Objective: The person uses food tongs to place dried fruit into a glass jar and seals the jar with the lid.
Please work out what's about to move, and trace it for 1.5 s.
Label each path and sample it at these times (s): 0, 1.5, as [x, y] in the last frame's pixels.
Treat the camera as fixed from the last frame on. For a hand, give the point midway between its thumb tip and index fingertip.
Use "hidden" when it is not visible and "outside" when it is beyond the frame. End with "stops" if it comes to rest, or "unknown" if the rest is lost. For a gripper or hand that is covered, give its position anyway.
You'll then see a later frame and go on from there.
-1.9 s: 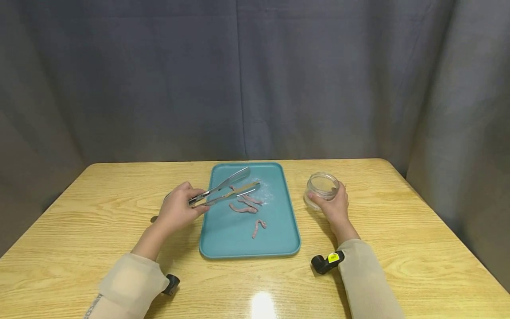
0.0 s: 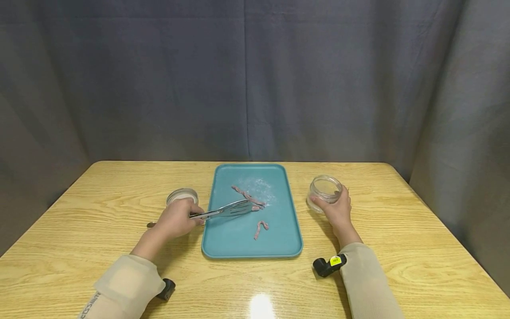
metal food tongs: [216, 212] [230, 178]
wavy pink dried fruit strip: [249, 209] [264, 164]
left hand: [208, 216] [221, 187]

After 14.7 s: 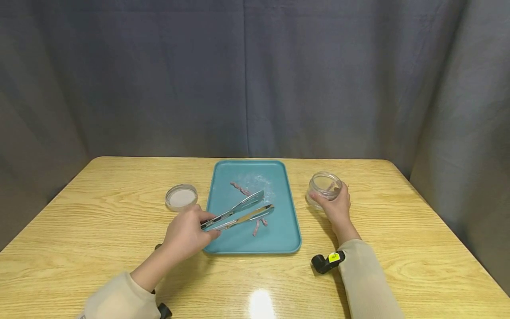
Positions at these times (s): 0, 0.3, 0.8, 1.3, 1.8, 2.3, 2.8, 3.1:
metal food tongs: [230, 218] [228, 228] [229, 230] [226, 231] [224, 232] [222, 227] [225, 199] [233, 180]
hook-shaped pink dried fruit strip: [259, 223] [259, 223] [259, 223] [259, 223] [262, 224] [261, 220] [265, 188] [274, 165]
left hand: [222, 223] [221, 231] [220, 233] [218, 235] [217, 237] [216, 231] [218, 207] [225, 189]

